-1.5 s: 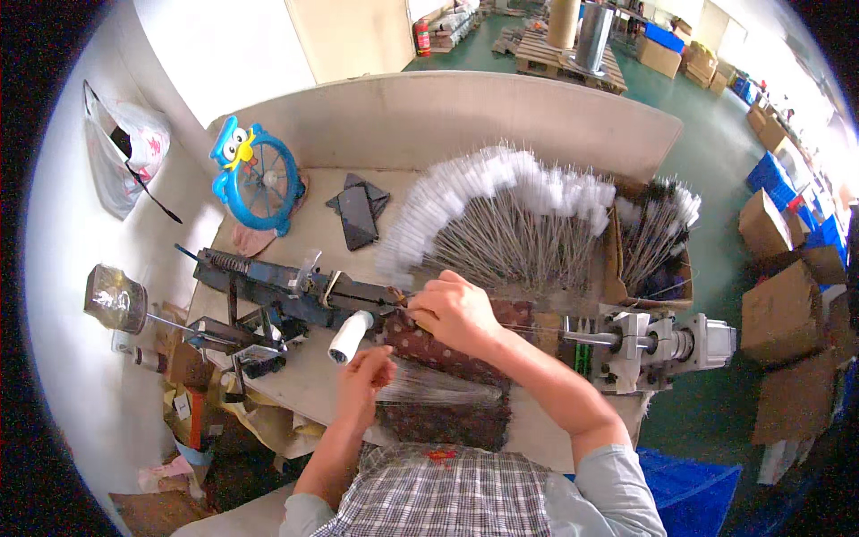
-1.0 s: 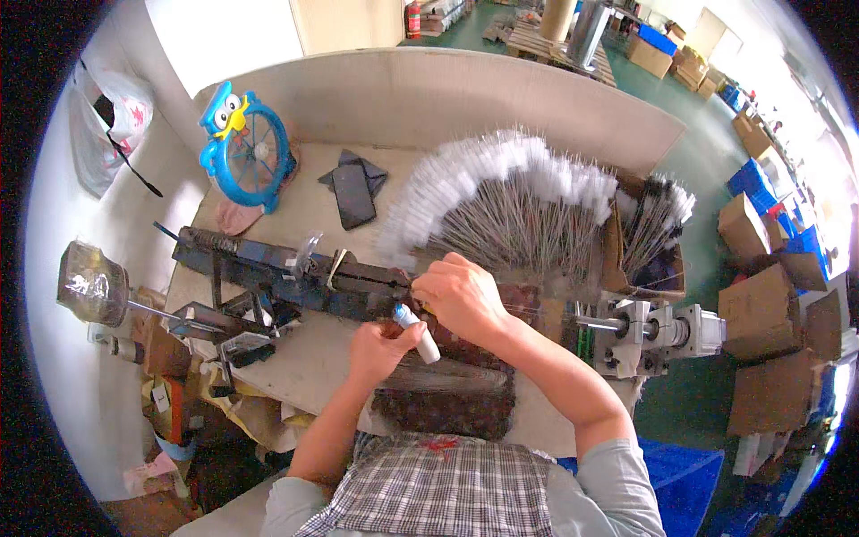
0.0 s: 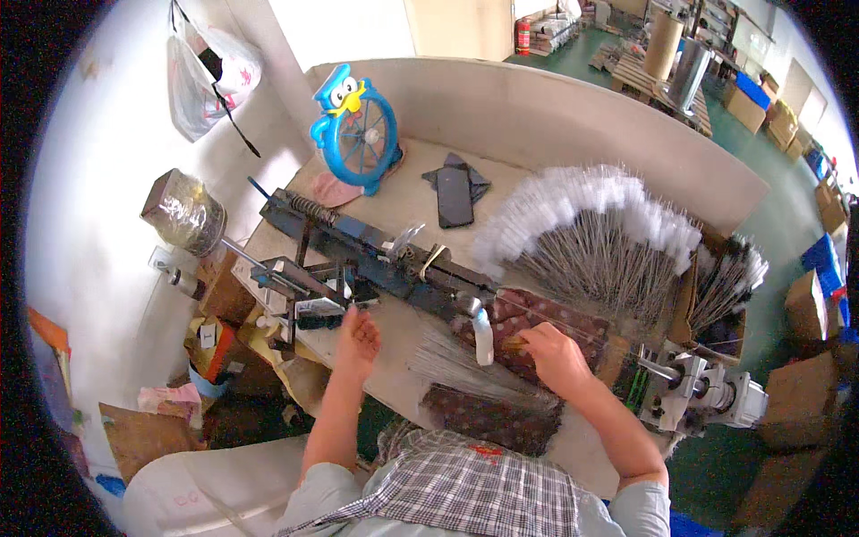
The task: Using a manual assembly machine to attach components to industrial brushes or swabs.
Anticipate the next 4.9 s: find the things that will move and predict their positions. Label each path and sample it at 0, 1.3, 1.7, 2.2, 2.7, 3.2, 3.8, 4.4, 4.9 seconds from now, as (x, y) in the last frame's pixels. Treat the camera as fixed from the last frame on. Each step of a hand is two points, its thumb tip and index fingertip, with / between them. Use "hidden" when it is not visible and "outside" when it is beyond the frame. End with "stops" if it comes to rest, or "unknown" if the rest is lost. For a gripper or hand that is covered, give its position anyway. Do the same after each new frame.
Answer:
small yellow bristle clip: (514, 344) (565, 331) (567, 321) (556, 338) (511, 300) (518, 312) (524, 310) hidden hidden
tuft of white bristles: hidden (353, 304) (423, 311) (559, 318) (515, 302) stops
left hand: (353, 310)/(365, 318) (350, 308)/(356, 314) (459, 340)/(464, 344) (546, 326)/(550, 328) (505, 309)/(511, 317) (484, 299)/(509, 302) (513, 308)/(515, 310) (504, 310)/(510, 312) (512, 309)/(518, 306)
right hand: (531, 351)/(523, 340) (577, 341)/(577, 324) (575, 330)/(578, 314) (575, 345)/(573, 332) (529, 307)/(529, 297) (510, 316)/(520, 295) (539, 328)/(539, 309) (528, 322)/(537, 296) (535, 324)/(537, 307)

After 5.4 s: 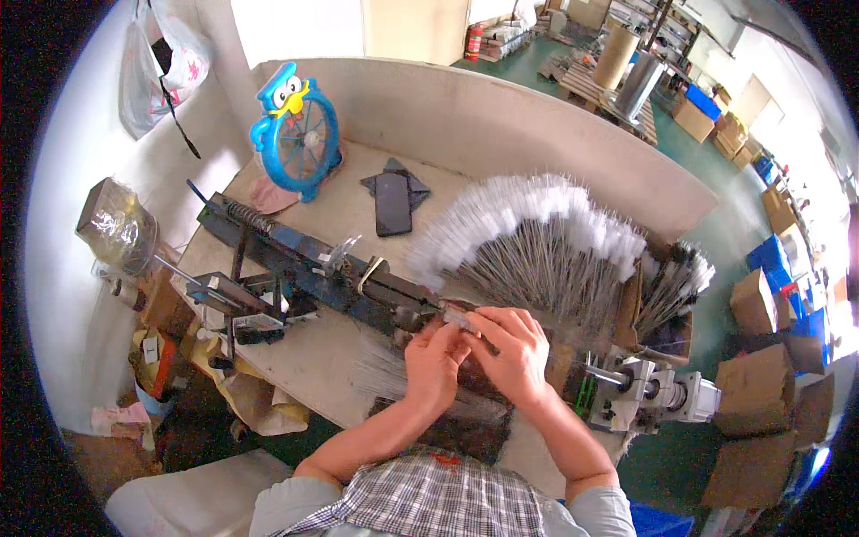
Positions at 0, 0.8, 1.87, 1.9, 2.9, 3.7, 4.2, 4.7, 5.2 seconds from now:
wire brush stem: hidden hidden (533, 344) (535, 343) (530, 347) (530, 347) (504, 339) hidden hidden
wire brush stem: hidden hidden hidden hidden hidden (593, 336) (556, 277) (557, 357) (534, 354)
tuft of white bristles: (456, 318) (452, 318) (477, 322) (477, 322) (477, 322) (477, 322) (466, 332) hidden hidden
left hand: (451, 325)/(456, 319) (446, 323)/(452, 318) (414, 341)/(435, 331) (411, 347)/(429, 335) (315, 351)/(326, 346) (438, 394)/(453, 420) (552, 353)/(550, 347) (447, 385)/(443, 371) (432, 338)/(431, 349)
right hand: (473, 338)/(475, 319) (465, 333)/(466, 318) (498, 363)/(499, 347) (500, 369)/(500, 354) (512, 397)/(512, 392) (627, 382)/(621, 369) (589, 342)/(588, 330) (457, 334)/(464, 334) (440, 314)/(449, 314)

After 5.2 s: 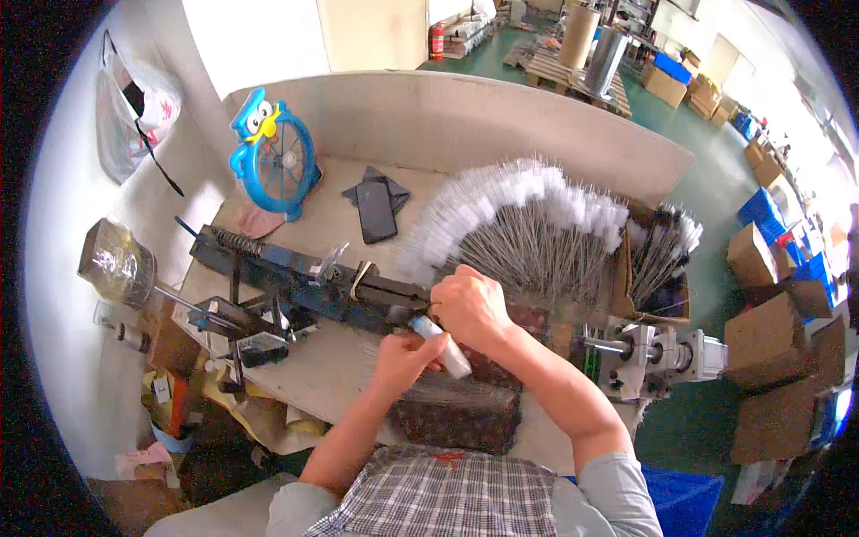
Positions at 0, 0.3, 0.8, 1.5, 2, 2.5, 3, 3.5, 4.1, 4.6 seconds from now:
white machine lever handle: (444, 349) (435, 346) (427, 334) (430, 342) stops
small yellow bristle clip: (454, 327) (454, 327) (456, 336) (459, 350) (498, 319) (475, 309) (458, 314) (459, 313) hidden hidden
wire brush stem: (530, 333) (542, 335) (500, 316) (500, 316) (500, 316) (500, 316) hidden hidden hidden hidden
tuft of white bristles: hidden hidden hidden (294, 332) (483, 314) (456, 304) stops
left hand: (431, 332)/(432, 344) (437, 337)/(428, 340) (433, 348)/(419, 338) (295, 336)/(302, 341) (471, 326)/(480, 328) (439, 314)/(446, 318) (441, 313)/(456, 324) (433, 310)/(443, 314) (445, 314)/(442, 319) (446, 315)/(444, 321)
right hand: (435, 308)/(444, 307) (452, 303)/(455, 300) (448, 337)/(445, 323) (474, 351)/(467, 340) (512, 327)/(514, 313) (491, 314)/(494, 301) (464, 306)/(463, 304) (456, 316)/(460, 294) (467, 325)/(465, 310) (467, 326)/(465, 306)

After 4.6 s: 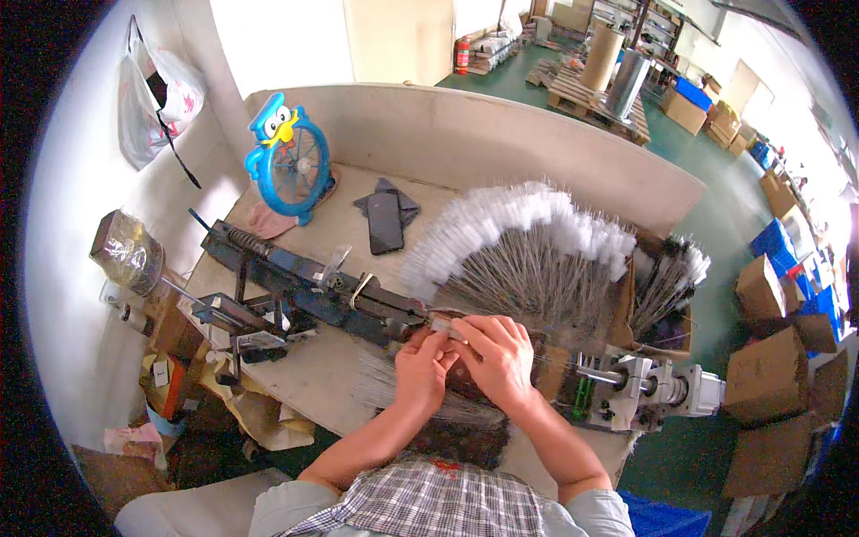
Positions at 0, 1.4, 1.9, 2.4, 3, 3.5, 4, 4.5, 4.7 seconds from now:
white machine lever handle: (421, 358) (421, 358) (421, 358) (421, 358) (421, 358) (400, 339) (379, 343) stops
wire brush stem: hidden hidden (484, 340) (511, 350) (511, 350) (511, 350) (511, 350) (497, 341) (475, 296)
wire brush stem: hidden hidden hidden hidden hidden hidden (544, 402) (545, 286) (503, 345)
tuft of white bristles: (442, 325) (448, 325) (468, 332) (468, 332) (468, 332) (468, 332) (468, 332) (462, 338) (436, 278)
left hand: (441, 333)/(438, 338) (430, 329)/(442, 328) (405, 328)/(439, 327) (251, 364)/(262, 364) (296, 373)/(306, 371) (389, 317)/(412, 331) (508, 395)/(515, 390) (550, 355)/(556, 343) (519, 327)/(519, 321)
right hand: (460, 345)/(459, 326) (468, 347)/(471, 327) (482, 357)/(485, 346) (477, 411)/(477, 403) (501, 404)/(500, 395) (512, 422)/(510, 412) (576, 431)/(571, 421) (591, 353)/(589, 340) (571, 358)/(570, 352)

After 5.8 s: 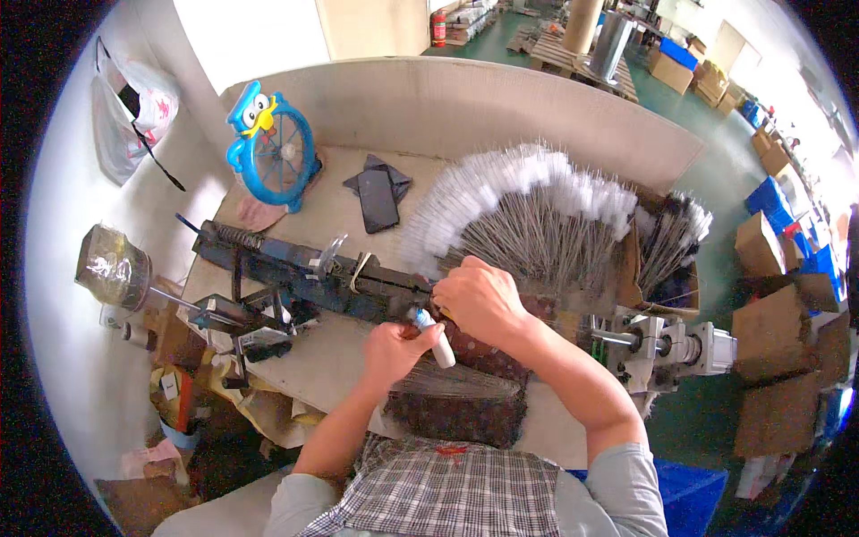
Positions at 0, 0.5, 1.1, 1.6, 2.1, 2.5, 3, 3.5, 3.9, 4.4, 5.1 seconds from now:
small yellow bristle clip: hidden hidden (458, 338) (501, 306) (509, 321) (458, 296) (461, 305) stops
tuft of white bristles: hidden hidden (290, 333) (377, 327) (510, 310) (452, 299) (446, 301) (458, 300) (449, 304) stops
left hand: (435, 331)/(418, 347) (440, 346)/(427, 332) (293, 334)/(301, 337) (422, 342)/(429, 347) (493, 319)/(498, 320) (443, 306)/(451, 309) (420, 301)/(447, 302) (440, 307)/(438, 314) (441, 308)/(442, 304) stops
right hand: (449, 303)/(451, 301) (461, 322)/(454, 302) (471, 342)/(465, 329) (515, 311)/(516, 298) (526, 326)/(522, 313) (467, 292)/(470, 284) (460, 313)/(465, 293) (463, 320)/(458, 301) (461, 322)/(456, 301) (461, 317)/(458, 297) (468, 317)/(469, 298)

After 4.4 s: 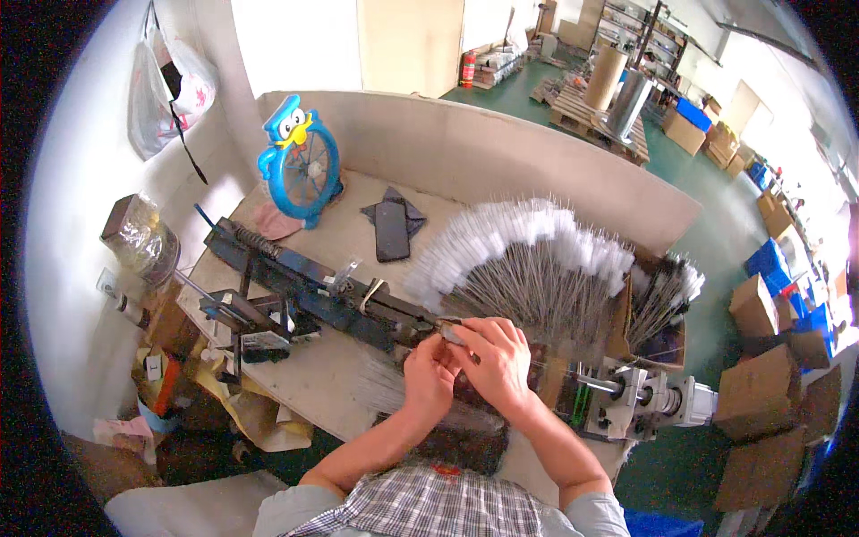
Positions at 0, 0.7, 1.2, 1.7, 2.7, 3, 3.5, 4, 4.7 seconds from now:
white machine lever handle: (426, 364) (426, 364) (426, 364) (426, 364) (426, 364) (437, 351) (386, 340) stops
wire brush stem: (516, 353) (516, 353) (516, 353) (516, 353) (516, 353) (516, 353) (516, 353) (498, 330) hidden
wire brush stem: hidden hidden hidden hidden hidden hidden (582, 312) (533, 289) (518, 361)
tuft of white bristles: (450, 332) (451, 330) (458, 337) (475, 337) (475, 337) (475, 337) (475, 337) (456, 321) hidden
left hand: (441, 337)/(453, 334) (447, 338)/(448, 334) (411, 332)/(444, 330) (371, 366)/(380, 361) (377, 374)/(386, 371) (455, 354)/(461, 365) (466, 409)/(473, 424) (541, 350)/(542, 343) (382, 350)/(395, 361)
right hand: (458, 348)/(458, 329) (465, 348)/(469, 331) (484, 362)/(485, 355) (501, 397)/(497, 386) (507, 417)/(503, 410) (516, 423)/(508, 412) (625, 367)/(623, 353) (572, 358)/(570, 350) (432, 333)/(439, 332)

